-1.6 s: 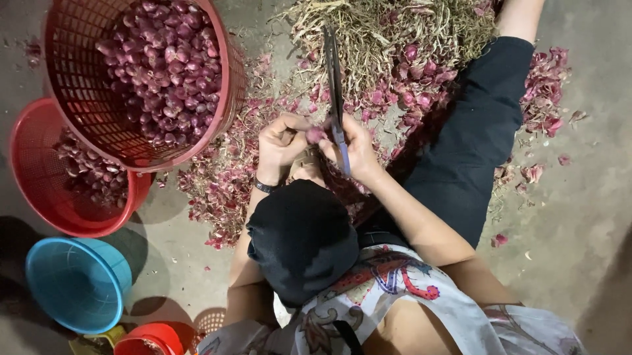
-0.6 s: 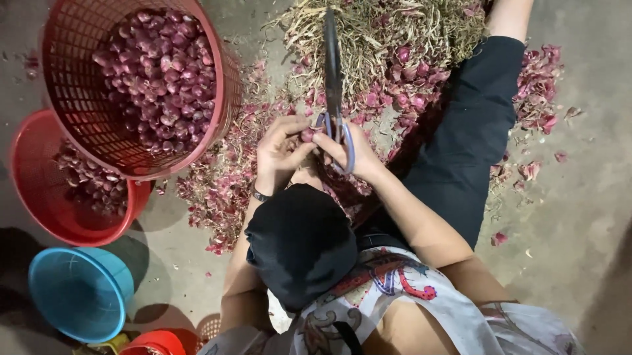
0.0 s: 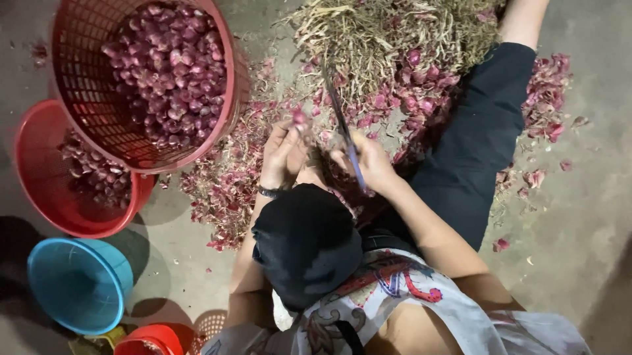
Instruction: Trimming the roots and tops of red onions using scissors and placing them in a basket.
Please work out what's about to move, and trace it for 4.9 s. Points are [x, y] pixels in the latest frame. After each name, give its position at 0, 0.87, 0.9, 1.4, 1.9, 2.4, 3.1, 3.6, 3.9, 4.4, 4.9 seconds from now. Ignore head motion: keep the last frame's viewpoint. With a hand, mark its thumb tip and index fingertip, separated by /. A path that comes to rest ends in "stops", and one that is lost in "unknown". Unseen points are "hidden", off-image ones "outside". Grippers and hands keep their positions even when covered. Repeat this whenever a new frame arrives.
scissors with purple handles: [345, 133] [353, 142] [352, 143] [351, 150] [382, 133] [371, 139] [364, 137] [358, 136] [354, 135] [350, 143] [369, 96]
double-bulbed red onion: hidden hidden hidden hidden hidden [322, 100] [325, 102] [315, 108] [316, 112] [317, 116] [332, 121]
left hand: [296, 129]/[296, 122] [303, 126]/[293, 112] [302, 127]/[291, 112] [298, 128]/[288, 118] [320, 102]/[322, 98] [329, 110]/[320, 95] [335, 109]/[322, 92] [327, 116]/[312, 102] [327, 120]/[314, 107] [321, 123]/[314, 109] [336, 131]/[330, 104]
right hand: [333, 157]/[344, 151] [355, 165]/[374, 148] [354, 165]/[374, 148] [355, 169]/[375, 160] [379, 150]/[389, 152] [370, 152]/[379, 158] [364, 155]/[375, 155] [357, 153]/[368, 151] [356, 153]/[364, 152] [355, 161]/[361, 159] [344, 132]/[352, 113]

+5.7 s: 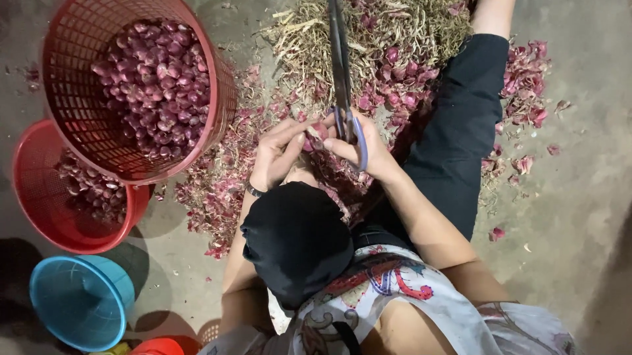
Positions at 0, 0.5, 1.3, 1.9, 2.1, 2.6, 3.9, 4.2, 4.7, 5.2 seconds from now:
scissors with purple handles: [343, 99] [337, 103] [341, 107] [337, 155] [336, 154] [338, 157] [344, 101] [332, 92] [344, 116] [339, 128]
double-bulbed red onion: [313, 138] [315, 138] [315, 140] [284, 118] [284, 118] [282, 117] [309, 126] [314, 124] [315, 128] [321, 129]
left hand: [304, 137]/[314, 125] [321, 152]/[317, 123] [311, 150]/[313, 131] [281, 131]/[274, 108] [280, 131]/[274, 107] [278, 129]/[274, 106] [312, 139]/[305, 115] [310, 141]/[312, 128] [311, 134]/[307, 121] [313, 131]/[310, 126]
right hand: [323, 143]/[326, 124] [322, 145]/[325, 128] [328, 144]/[328, 136] [338, 179]/[352, 167] [336, 180]/[349, 161] [337, 178]/[355, 170] [324, 138]/[335, 131] [313, 138]/[323, 119] [308, 145]/[328, 121] [310, 144]/[330, 124]

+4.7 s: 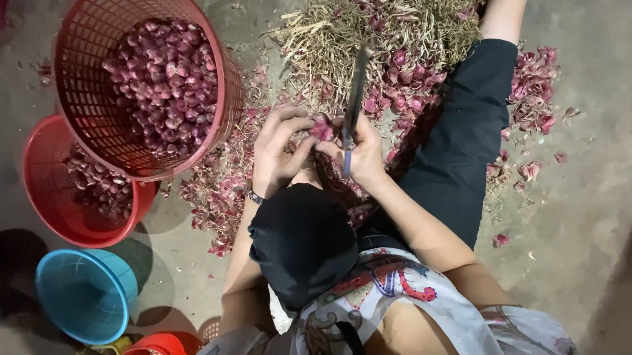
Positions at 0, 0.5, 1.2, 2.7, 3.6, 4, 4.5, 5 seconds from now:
scissors with purple handles: [351, 118] [345, 130] [334, 125] [367, 100] [368, 103] [368, 104] [327, 130] [332, 121]
double-bulbed red onion: [321, 129] [327, 130] hidden [337, 118] [318, 130] [323, 133] [303, 137] [314, 143]
left hand: [317, 136]/[313, 122] [319, 132]/[316, 127] [322, 136]/[323, 129] [308, 133]/[313, 136] [303, 139]/[300, 117] [297, 136]/[298, 116] [288, 131]/[298, 115] [319, 150]/[318, 130]
right hand: [314, 146]/[334, 123] [316, 145]/[336, 126] [324, 145]/[335, 123] [360, 110]/[340, 124] [328, 145]/[331, 126] [329, 144]/[333, 123] [318, 146]/[325, 132] [321, 151]/[331, 148]

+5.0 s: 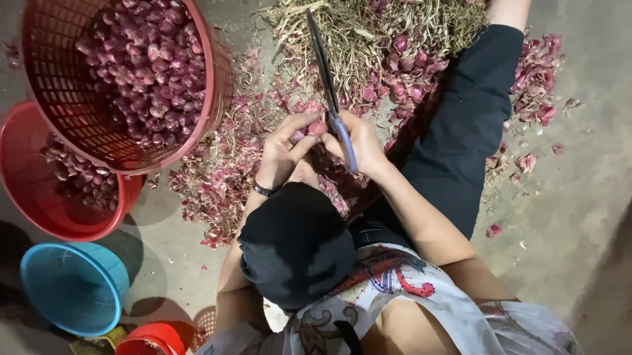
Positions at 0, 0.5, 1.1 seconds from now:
scissors with purple handles: [333, 106] [344, 102] [364, 98]
right hand: [321, 138]/[332, 135] [330, 134]/[331, 140] [342, 127]/[339, 127]

